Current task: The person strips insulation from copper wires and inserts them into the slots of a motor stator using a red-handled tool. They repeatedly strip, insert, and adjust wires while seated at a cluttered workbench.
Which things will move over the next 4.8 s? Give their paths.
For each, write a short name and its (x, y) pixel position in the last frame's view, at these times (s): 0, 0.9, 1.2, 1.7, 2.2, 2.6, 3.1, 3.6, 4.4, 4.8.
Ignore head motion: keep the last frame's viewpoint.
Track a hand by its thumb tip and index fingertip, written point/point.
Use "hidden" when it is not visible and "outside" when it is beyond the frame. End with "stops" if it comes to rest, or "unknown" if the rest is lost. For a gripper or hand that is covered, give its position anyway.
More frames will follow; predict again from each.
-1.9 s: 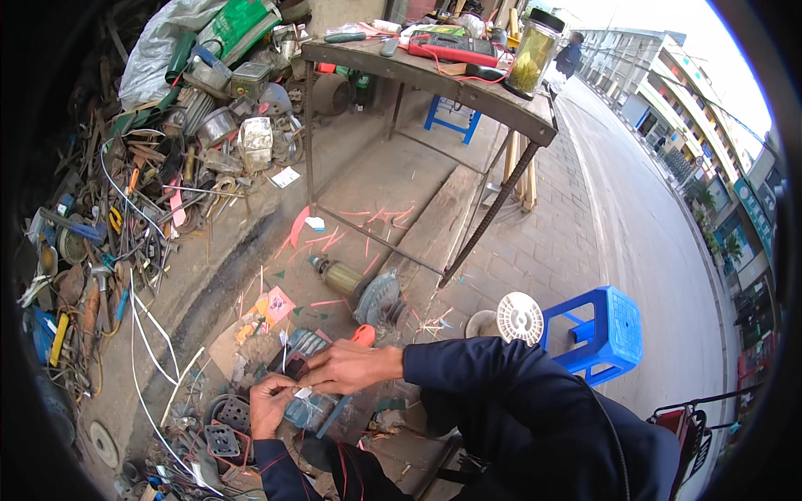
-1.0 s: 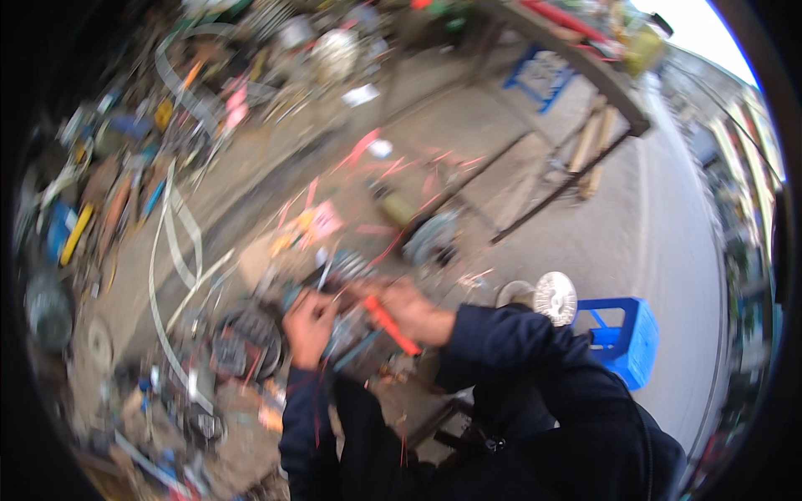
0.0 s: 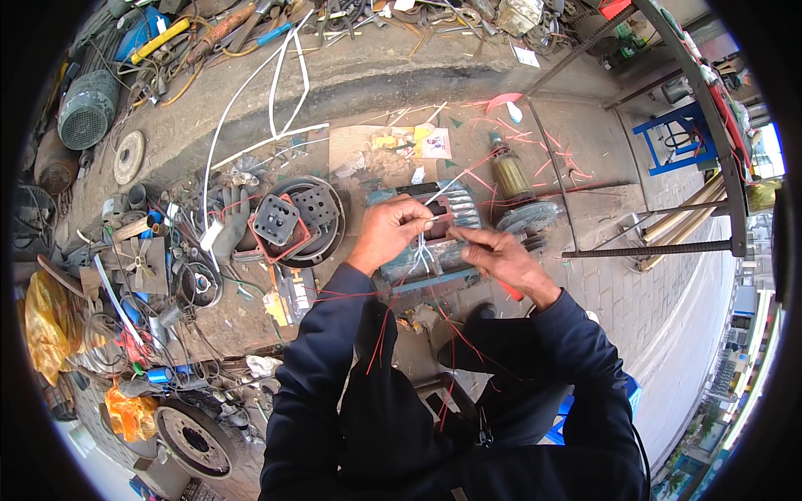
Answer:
red-handled utility knife: (504, 283) (506, 231) (517, 241) (469, 282) (478, 285) (485, 284) (484, 287) (484, 276) (483, 258) (470, 267)
right hand: (463, 249)/(456, 234) (439, 247)/(456, 232) (447, 257)/(466, 244) (447, 228)/(454, 248) (465, 214)/(467, 242) (470, 213)/(475, 236) (475, 216)/(474, 239) (456, 242)/(449, 223) (462, 210)/(454, 207) (452, 217)/(443, 218)

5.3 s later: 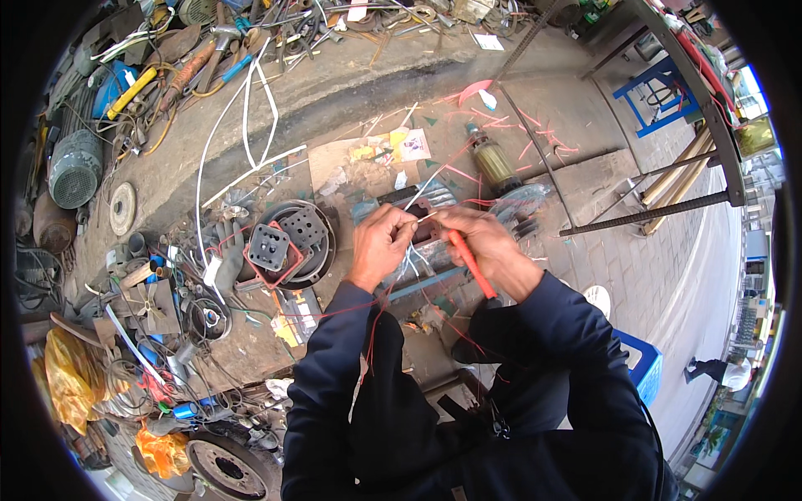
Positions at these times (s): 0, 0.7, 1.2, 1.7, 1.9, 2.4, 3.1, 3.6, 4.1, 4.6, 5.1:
red-handled utility knife: (470, 261) (460, 261) (473, 258) (499, 246) (502, 266) (455, 264) (462, 265) stops
thin copper lead wire: (426, 218) (417, 220) (426, 214) (424, 209) (402, 215) (396, 213) (415, 215) (402, 230) (426, 223) (423, 219) (425, 225)
left hand: (412, 223)/(410, 220) (409, 223)/(407, 222) (406, 222)/(404, 222) (398, 217)/(396, 218) (396, 216)/(394, 215) (391, 221)/(392, 215) (395, 220)/(395, 219) (392, 229)/(392, 229) (406, 235)/(406, 233) (410, 235)/(412, 232) (410, 237)/(413, 236)
right hand: (443, 213)/(434, 215) (434, 215)/(426, 222) (442, 210)/(435, 214) (472, 203)/(460, 205) (487, 223)/(480, 226) (444, 232)/(444, 235) (448, 224)/(446, 211) (427, 230)/(420, 236) (442, 213)/(435, 218) (437, 199)/(431, 206) (440, 217)/(436, 219)

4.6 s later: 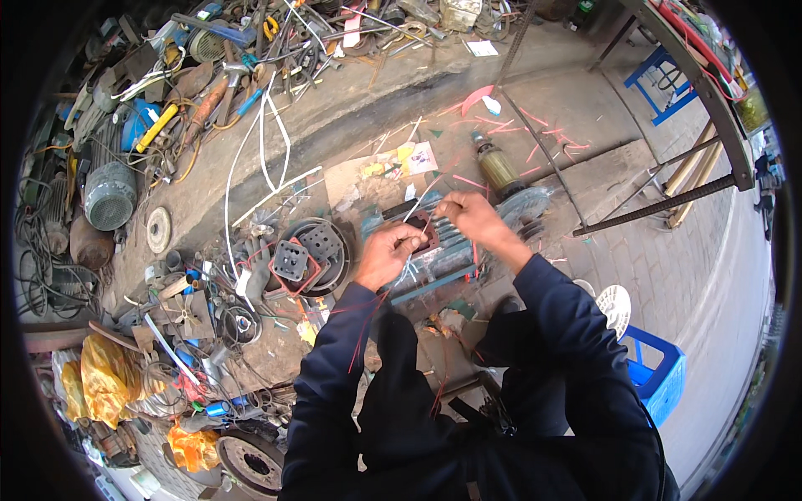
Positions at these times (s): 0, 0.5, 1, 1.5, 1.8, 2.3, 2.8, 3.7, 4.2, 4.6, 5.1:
thin copper lead wire: (429, 225) (431, 231) (428, 235) (413, 246) (420, 227) (417, 223) (418, 224) (416, 228) (415, 231) (417, 240) (430, 216)
right hand: (440, 206)/(436, 213) (443, 222)/(441, 225) (446, 241)/(441, 238) (433, 255)/(431, 254) (436, 221)/(436, 219) (439, 228)/(435, 224) (438, 235)/(437, 231) (427, 214)/(423, 215) (422, 221)/(421, 225) (433, 254)/(426, 254) (439, 204)/(435, 206)

